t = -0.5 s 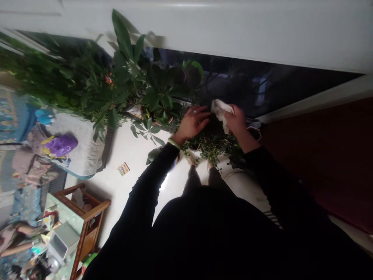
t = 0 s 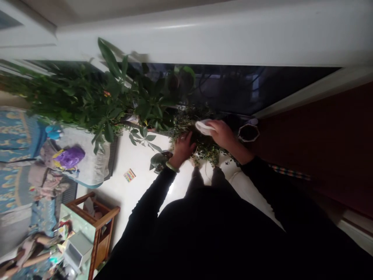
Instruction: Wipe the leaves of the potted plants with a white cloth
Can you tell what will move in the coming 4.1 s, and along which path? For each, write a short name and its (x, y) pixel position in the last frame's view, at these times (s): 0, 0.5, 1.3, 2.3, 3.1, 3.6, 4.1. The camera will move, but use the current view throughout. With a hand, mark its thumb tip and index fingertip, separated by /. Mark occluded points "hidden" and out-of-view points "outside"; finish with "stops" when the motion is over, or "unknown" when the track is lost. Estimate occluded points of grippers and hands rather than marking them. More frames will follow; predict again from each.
white cloth: (204, 127) (192, 119) hidden (200, 122) (188, 127) stops
right hand: (208, 130)/(199, 127) (193, 122)/(192, 125) unknown

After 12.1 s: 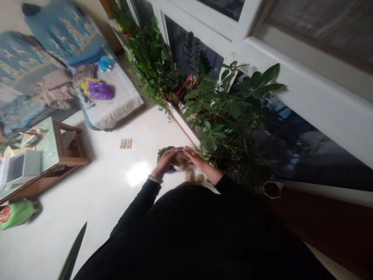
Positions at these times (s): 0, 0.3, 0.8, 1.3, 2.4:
white cloth: (181, 160) (206, 168) (222, 168) (238, 153) (192, 142)
right hand: (181, 149)/(180, 150) (207, 154)/(206, 154) (229, 169)/(226, 163) (247, 141)/(242, 141) (191, 148)/(187, 146)

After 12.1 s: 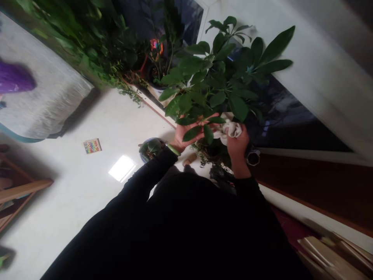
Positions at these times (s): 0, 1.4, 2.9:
white cloth: (228, 128) (223, 126) (221, 107)
left hand: (187, 112)/(201, 114) (189, 110)/(208, 112) (166, 107)/(179, 106)
right hand: (227, 128)/(231, 125) (224, 130)/(222, 124) (214, 104)/(215, 99)

